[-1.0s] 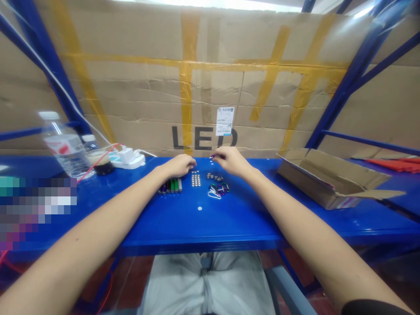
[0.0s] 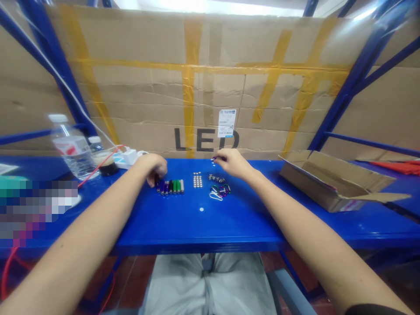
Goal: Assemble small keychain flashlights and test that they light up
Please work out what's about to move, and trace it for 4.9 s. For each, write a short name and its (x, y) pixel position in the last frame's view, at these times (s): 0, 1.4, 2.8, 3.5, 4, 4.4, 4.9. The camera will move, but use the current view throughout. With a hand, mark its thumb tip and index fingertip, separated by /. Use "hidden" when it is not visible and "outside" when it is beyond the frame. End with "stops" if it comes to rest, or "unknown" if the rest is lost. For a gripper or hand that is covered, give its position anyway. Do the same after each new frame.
purple keychain flashlight: (216, 157) (216, 159) (211, 156) (213, 161) (213, 165) (211, 166) (217, 165)
right hand: (215, 160)/(211, 161) (215, 160)/(211, 161) (210, 155)/(213, 154) (209, 159)/(214, 161) (207, 164)/(214, 166) (206, 170)/(213, 164) (214, 167)/(217, 166)

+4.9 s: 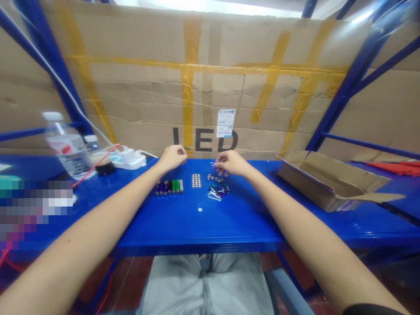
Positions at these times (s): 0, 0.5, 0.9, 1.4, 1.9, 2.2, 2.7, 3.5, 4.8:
purple keychain flashlight: (216, 165) (217, 165) (221, 165) (218, 178) (218, 189) stops
silver flashlight body: (181, 186) (181, 186) (181, 186) (181, 186) (181, 186) (181, 186) (181, 186) (180, 186) (214, 163)
left hand: (187, 157)/(187, 157) (203, 168)/(205, 171) (212, 172)/(216, 174) (189, 156)/(190, 159) (170, 161)/(168, 165) (170, 162)/(169, 165) (170, 165)/(170, 166) (181, 191)/(184, 182) (194, 172)/(195, 175)
right hand: (213, 166)/(216, 166) (218, 166)/(218, 167) (221, 165)/(220, 166) (221, 177)/(221, 179) (222, 173)/(225, 174) (230, 174)/(232, 175) (227, 175)/(229, 174) (227, 175)/(229, 175) (217, 167)/(212, 166)

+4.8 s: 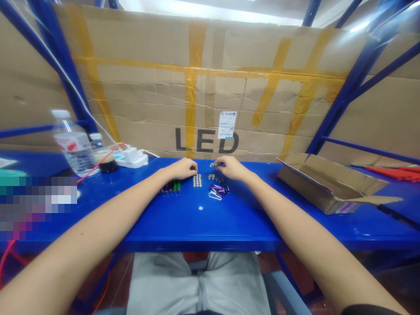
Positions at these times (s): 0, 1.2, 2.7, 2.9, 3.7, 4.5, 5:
left hand: (196, 172)/(196, 175) (190, 174)/(191, 174) (214, 162)/(218, 160) (214, 162)/(218, 160) (212, 162)/(216, 158) (211, 160)/(213, 160) (211, 159)/(213, 159)
right hand: (218, 168)/(213, 167) (217, 168)/(214, 170) (215, 165)/(212, 163) (215, 163)/(212, 162) (214, 161)/(211, 159) stops

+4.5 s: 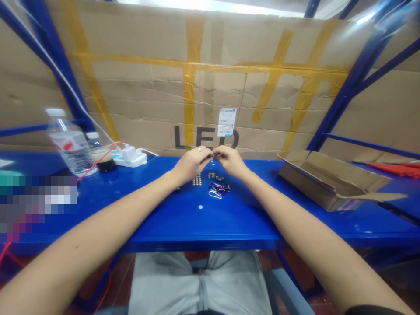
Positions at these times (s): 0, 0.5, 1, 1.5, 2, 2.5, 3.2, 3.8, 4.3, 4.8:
silver flashlight body: (214, 154) (214, 154) (214, 154) (215, 153) (214, 154) (214, 154) (214, 153) (216, 155) (215, 153) (218, 165)
left hand: (210, 158)/(213, 158) (210, 157)/(212, 157) (210, 157)/(212, 157) (211, 155)/(214, 155) (212, 156)/(214, 156) (211, 155)/(214, 156) (210, 157)/(214, 153) (211, 157)/(218, 154) (212, 158)/(212, 153) (196, 167)/(197, 169)
right hand: (217, 157)/(210, 157) (215, 158)/(210, 156) (217, 158)/(210, 156) (217, 157)/(210, 155) (217, 157)/(210, 156) (217, 157)/(210, 155) (213, 158)/(210, 156) (214, 160)/(209, 159) (213, 158)/(211, 156) (215, 170)/(216, 166)

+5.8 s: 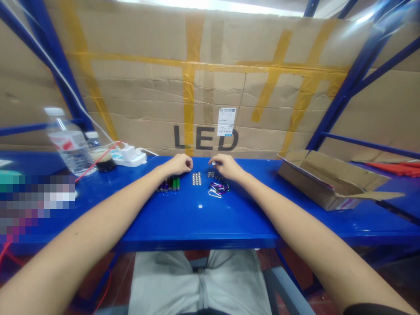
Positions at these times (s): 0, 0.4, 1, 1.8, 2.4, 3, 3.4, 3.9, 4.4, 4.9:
left hand: (188, 170)/(191, 171) (191, 170)/(194, 171) (209, 163)/(215, 160) (202, 166)/(201, 168) (196, 168)/(198, 169) (187, 169)/(190, 171) (190, 171)/(192, 172) (190, 171)/(191, 172) (190, 170)/(192, 170) (209, 162)/(212, 157)

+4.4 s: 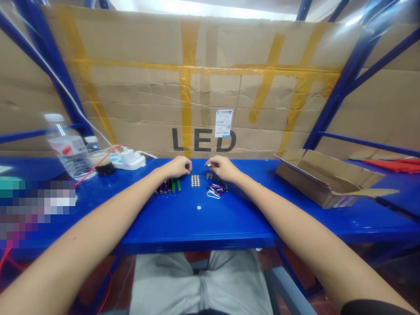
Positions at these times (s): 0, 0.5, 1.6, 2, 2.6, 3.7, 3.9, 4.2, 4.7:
silver flashlight body: (210, 164) (210, 163) (195, 153) (191, 153) (196, 155) (205, 159) (205, 161) (207, 160) (209, 160)
small metal flashlight end cap: hidden hidden hidden (212, 173) (218, 154) (210, 160) stops
left hand: (189, 172)/(191, 172) (207, 164)/(211, 159) (200, 151)/(202, 154) (194, 152)/(197, 150) (202, 157)/(202, 158) (205, 160)/(205, 163) (205, 164)/(206, 164) (206, 161)/(207, 164) (207, 161)/(209, 164)
right hand: (214, 167)/(206, 167) (213, 167)/(207, 169) (212, 164)/(208, 157) (215, 172)/(211, 174) (220, 156)/(218, 158) (211, 160)/(210, 165) (209, 162)/(210, 166) (209, 162)/(211, 165) (212, 161)/(216, 162)

